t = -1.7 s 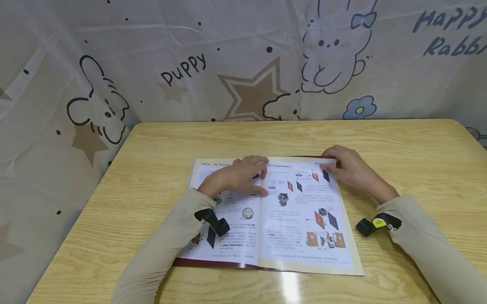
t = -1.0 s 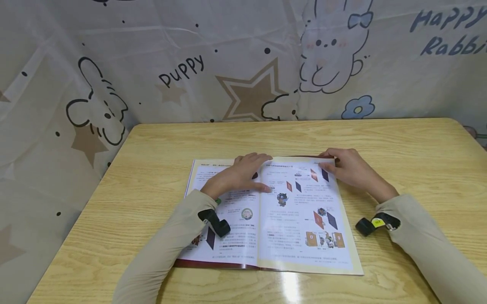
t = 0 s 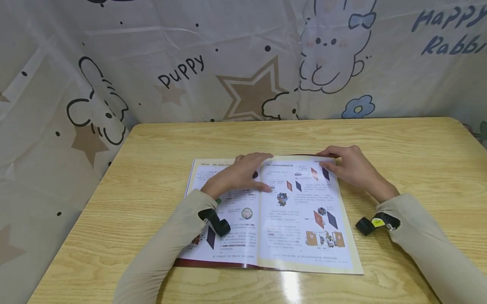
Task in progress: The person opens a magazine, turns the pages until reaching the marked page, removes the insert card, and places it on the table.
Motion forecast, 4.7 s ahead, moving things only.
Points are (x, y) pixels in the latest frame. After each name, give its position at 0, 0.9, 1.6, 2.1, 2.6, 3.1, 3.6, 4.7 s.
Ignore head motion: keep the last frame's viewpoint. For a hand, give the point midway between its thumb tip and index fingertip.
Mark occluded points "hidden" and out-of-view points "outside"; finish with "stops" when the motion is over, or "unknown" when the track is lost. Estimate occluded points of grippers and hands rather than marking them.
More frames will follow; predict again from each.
left hand: (271, 171) (274, 171) (272, 169) (272, 170) (272, 170) (275, 177) (262, 193) (275, 182)
right hand: (318, 160) (320, 152) (322, 144) (322, 145) (323, 145) (319, 148) (316, 155) (314, 158)

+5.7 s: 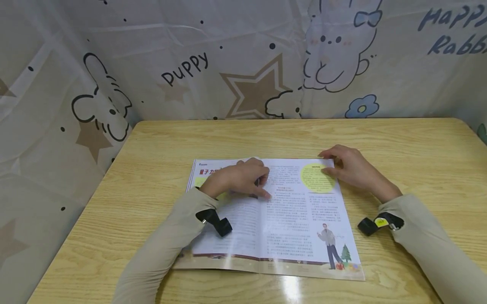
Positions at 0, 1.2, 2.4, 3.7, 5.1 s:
left hand: (265, 191) (270, 175) (270, 174) (271, 174) (275, 164)
right hand: (319, 163) (319, 164) (325, 160) (321, 150) (331, 145)

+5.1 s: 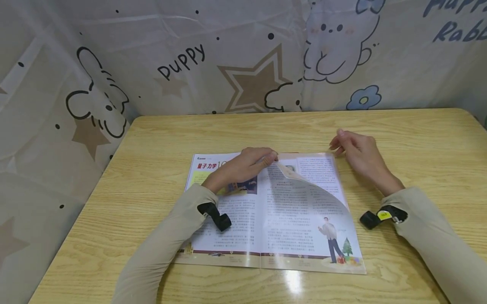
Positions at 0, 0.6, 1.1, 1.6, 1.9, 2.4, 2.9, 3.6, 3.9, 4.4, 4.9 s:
left hand: (275, 159) (276, 168) (278, 168) (280, 169) (280, 170) (280, 172) (279, 171) (278, 172) (280, 175) stops
right hand: (332, 139) (327, 144) (326, 145) (326, 146) (325, 147) stops

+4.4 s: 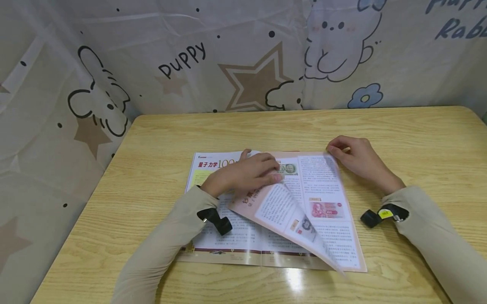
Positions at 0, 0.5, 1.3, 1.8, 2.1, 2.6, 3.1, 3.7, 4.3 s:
left hand: (280, 173) (278, 176) (274, 179) (271, 179) (268, 183) (261, 189) (261, 190) (263, 184) (263, 182)
right hand: (325, 149) (325, 149) (325, 150) (325, 150) (325, 150) (325, 153) (320, 157) stops

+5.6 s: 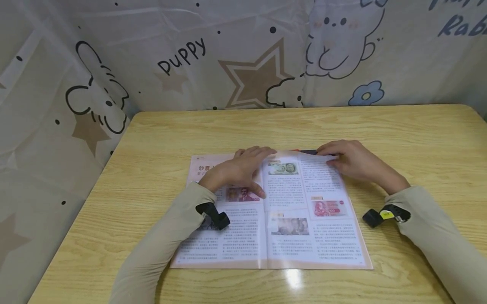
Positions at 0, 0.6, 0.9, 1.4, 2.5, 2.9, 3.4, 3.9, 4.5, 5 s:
right hand: (321, 159) (320, 159) (319, 158) (319, 159) (322, 150) (324, 146) (314, 152) (315, 166) (307, 170) (311, 172)

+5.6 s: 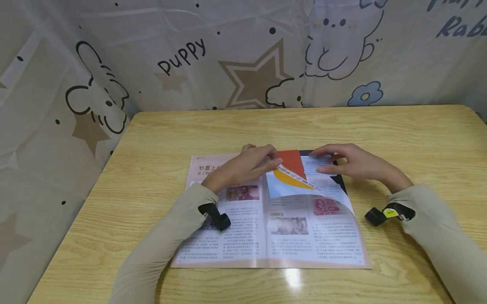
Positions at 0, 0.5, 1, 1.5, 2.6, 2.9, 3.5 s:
left hand: (278, 163) (279, 164) (277, 170) (276, 173) (269, 176) (263, 180) (257, 176)

